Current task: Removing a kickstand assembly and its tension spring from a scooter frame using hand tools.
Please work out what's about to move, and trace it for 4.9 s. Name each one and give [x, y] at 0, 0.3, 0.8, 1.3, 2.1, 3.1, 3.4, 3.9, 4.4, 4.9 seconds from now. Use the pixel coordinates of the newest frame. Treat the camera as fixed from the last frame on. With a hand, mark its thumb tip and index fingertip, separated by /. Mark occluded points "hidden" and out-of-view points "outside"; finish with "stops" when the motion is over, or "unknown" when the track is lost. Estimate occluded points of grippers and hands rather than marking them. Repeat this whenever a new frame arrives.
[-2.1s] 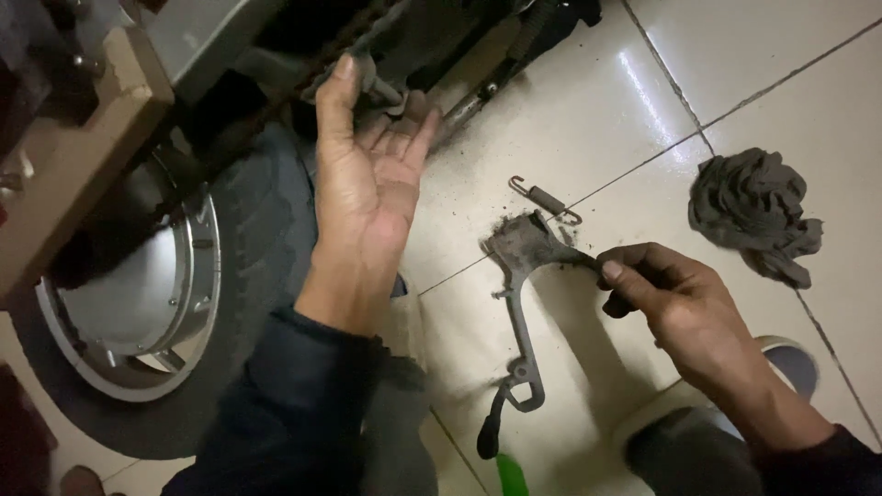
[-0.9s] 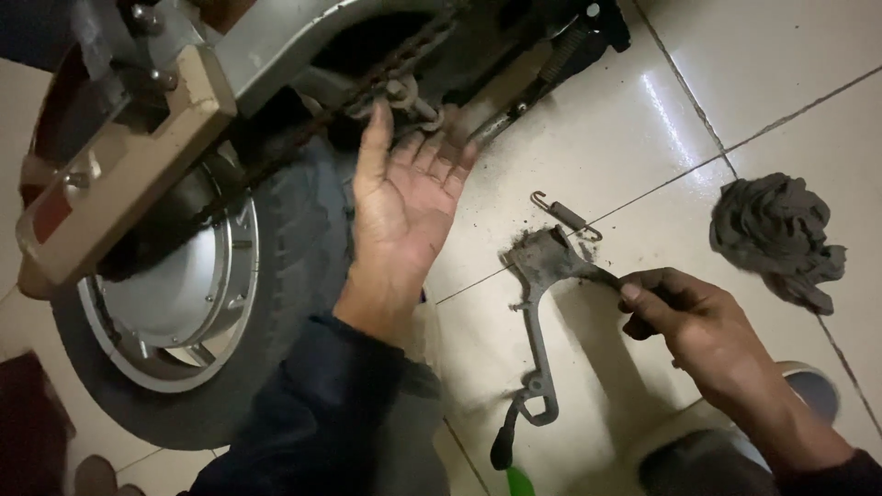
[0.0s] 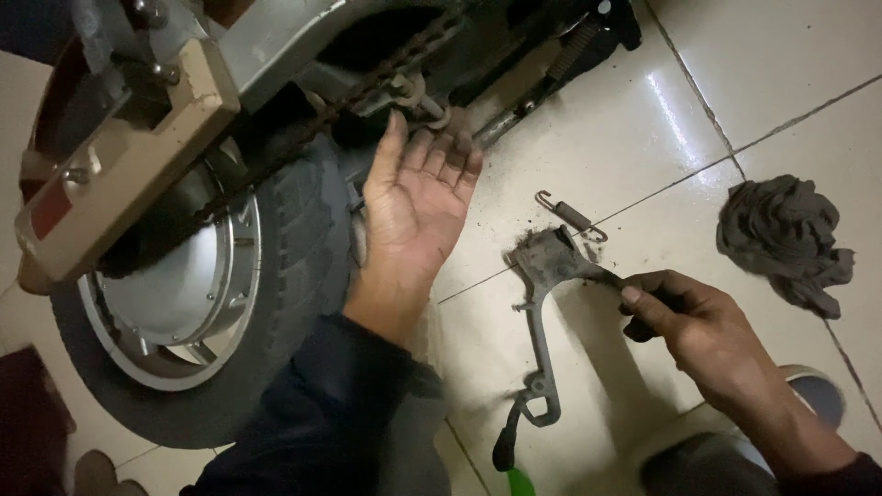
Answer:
metal pivot pin: [425, 102] [424, 102] [426, 100] [426, 103] [429, 104] [436, 113] [441, 117] [453, 137] [450, 143] [461, 143]
left hand: [396, 123]/[438, 116] [408, 143]/[433, 130] [436, 136]/[444, 119] [436, 132]/[444, 116] [437, 129]/[442, 116] [440, 135]/[449, 122] [443, 133]/[453, 126] [445, 144]/[451, 144] [444, 156]/[451, 153] [458, 157]/[466, 154]
right hand: [625, 290]/[616, 300] [626, 290]/[617, 301] [626, 295]/[618, 304] [628, 296]/[619, 305] [629, 296]/[619, 305] [626, 297]/[619, 306] [626, 297]/[618, 306] [631, 294]/[622, 305] [649, 285]/[641, 291] [648, 287]/[640, 298]

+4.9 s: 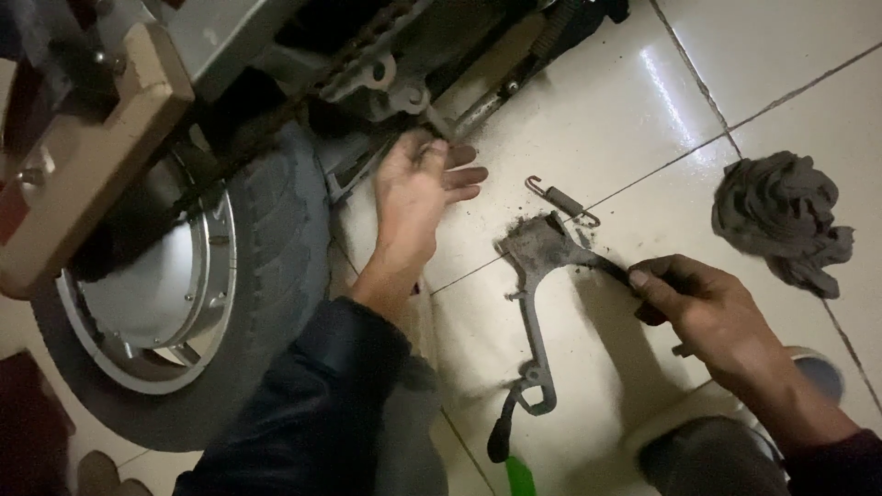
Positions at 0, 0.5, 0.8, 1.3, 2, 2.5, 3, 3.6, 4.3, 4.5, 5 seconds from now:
metal pivot pin: [441, 130] [474, 190] [447, 223] [465, 232] [618, 267] [622, 259] [625, 260] [619, 254] [607, 256] stops
left hand: [438, 143]/[447, 140] [494, 210]/[490, 212] [470, 238]/[452, 248] [474, 249]/[472, 242] [569, 281]/[577, 247] [561, 274]/[568, 237] [559, 262]/[565, 239] [558, 268]/[565, 238] [558, 262]/[568, 233] [555, 253]/[562, 234] [552, 261]/[558, 234]
right hand: [635, 272]/[628, 284] [634, 277]/[630, 282] [664, 323]/[649, 275] [655, 306]/[656, 280] [634, 267]/[623, 247] [640, 265]/[638, 240] [649, 259]/[642, 231] [650, 263]/[640, 243] [653, 250]/[621, 274] [654, 252]/[617, 271] [651, 269]/[623, 257]

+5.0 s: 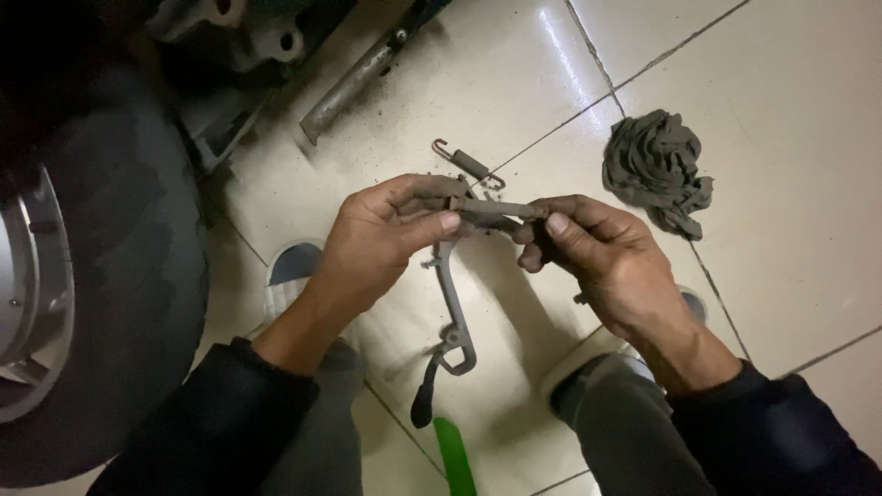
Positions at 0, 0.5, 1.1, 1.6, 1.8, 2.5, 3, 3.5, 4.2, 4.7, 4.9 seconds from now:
grey metal kickstand: [445, 271] [445, 271] [445, 271] [445, 271] [445, 271] [445, 271] [426, 232] [388, 244] [423, 247] [392, 239] [407, 241]
metal pivot pin: [496, 208] [503, 203] [475, 207] [408, 230] [413, 240] [527, 207] [513, 232] stops
left hand: [457, 221]/[461, 193] [462, 231]/[465, 207] [462, 244]/[471, 231] [319, 106]/[349, 101] [267, 48]/[286, 42] [423, 199]/[404, 193] [435, 204]/[423, 191] [421, 198]/[421, 192] [491, 261]/[483, 252] [470, 225]/[469, 244] [470, 227]/[467, 245]
right hand: [550, 223]/[525, 213] [552, 220]/[527, 206] [555, 214]/[534, 201] [558, 207]/[540, 217] [555, 200]/[539, 218] [541, 195]/[556, 193] [527, 230]/[524, 227] [505, 244]/[502, 241] [565, 253]/[567, 225] [540, 231]/[542, 222] [537, 228]/[542, 222]

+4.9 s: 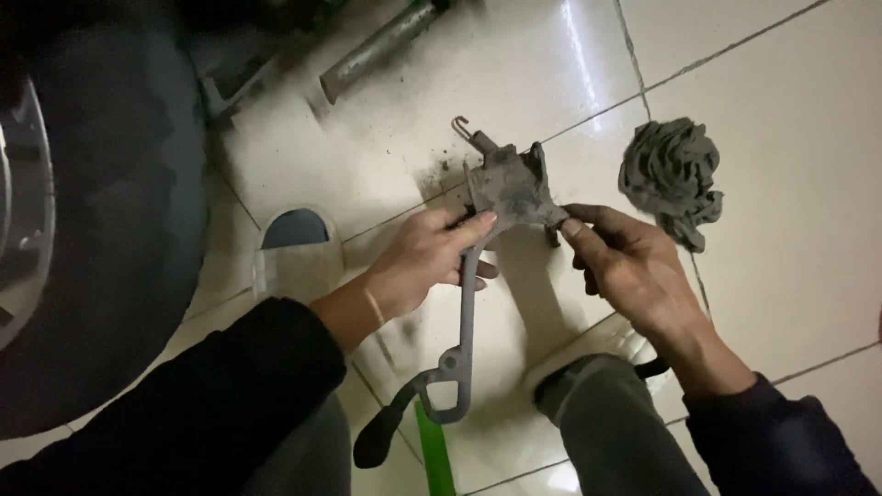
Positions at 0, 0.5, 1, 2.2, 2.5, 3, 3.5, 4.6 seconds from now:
grey metal kickstand: [504, 218] [503, 222] [524, 228] [540, 253] [564, 266] [568, 266] [547, 268] [561, 131]
left hand: [494, 212]/[484, 231] [493, 216]/[488, 230] [506, 233]/[500, 237] [504, 316]/[485, 293] [542, 285]/[531, 278] [550, 286]/[516, 260] [561, 292]/[513, 257] [394, 228]/[393, 223]
right hand: [563, 221]/[563, 216] [561, 223]/[556, 219] [581, 245]/[564, 228] [574, 268]/[565, 234] [575, 267]/[565, 234] [575, 266]/[565, 233] [577, 269]/[564, 239] [610, 148]/[590, 153]

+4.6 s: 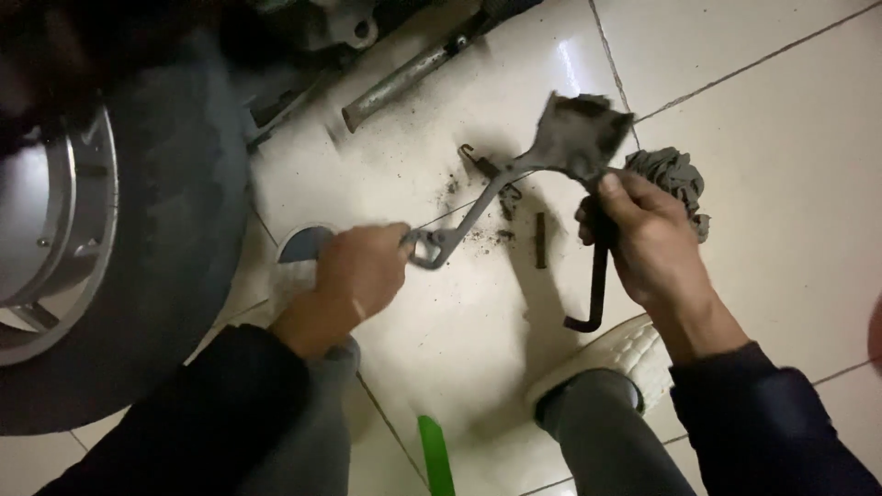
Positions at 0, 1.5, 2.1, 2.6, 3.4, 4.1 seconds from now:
grey metal kickstand: [558, 160] [460, 160] [439, 153] [443, 158] [442, 162] outside
metal pivot pin: [540, 240] [540, 240] [517, 177] [513, 168] [542, 149] [542, 149]
left hand: [406, 246]/[405, 241] [376, 276]/[374, 273] [364, 272]/[361, 271] [366, 279]/[364, 277] [383, 296]/[364, 298] unknown
right hand: [603, 175]/[585, 179] [577, 232]/[584, 208] [521, 190]/[532, 185] [516, 178]/[525, 170] [559, 271]/[577, 233] outside

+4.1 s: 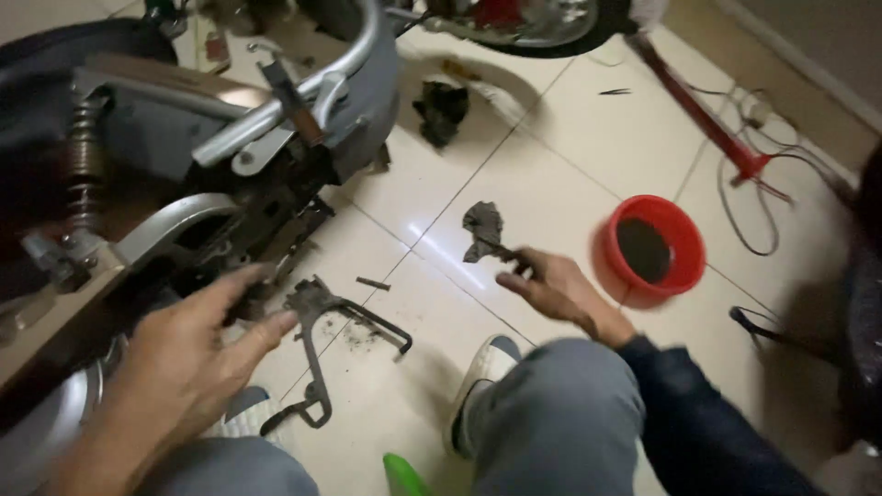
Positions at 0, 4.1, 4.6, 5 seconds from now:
wooden-handled screwdriver: [466, 76] [471, 78] [495, 97] [461, 207]
right hand: [500, 275]/[503, 259] [482, 79]/[487, 82] [507, 80]/[511, 79] [472, 173]/[480, 177]

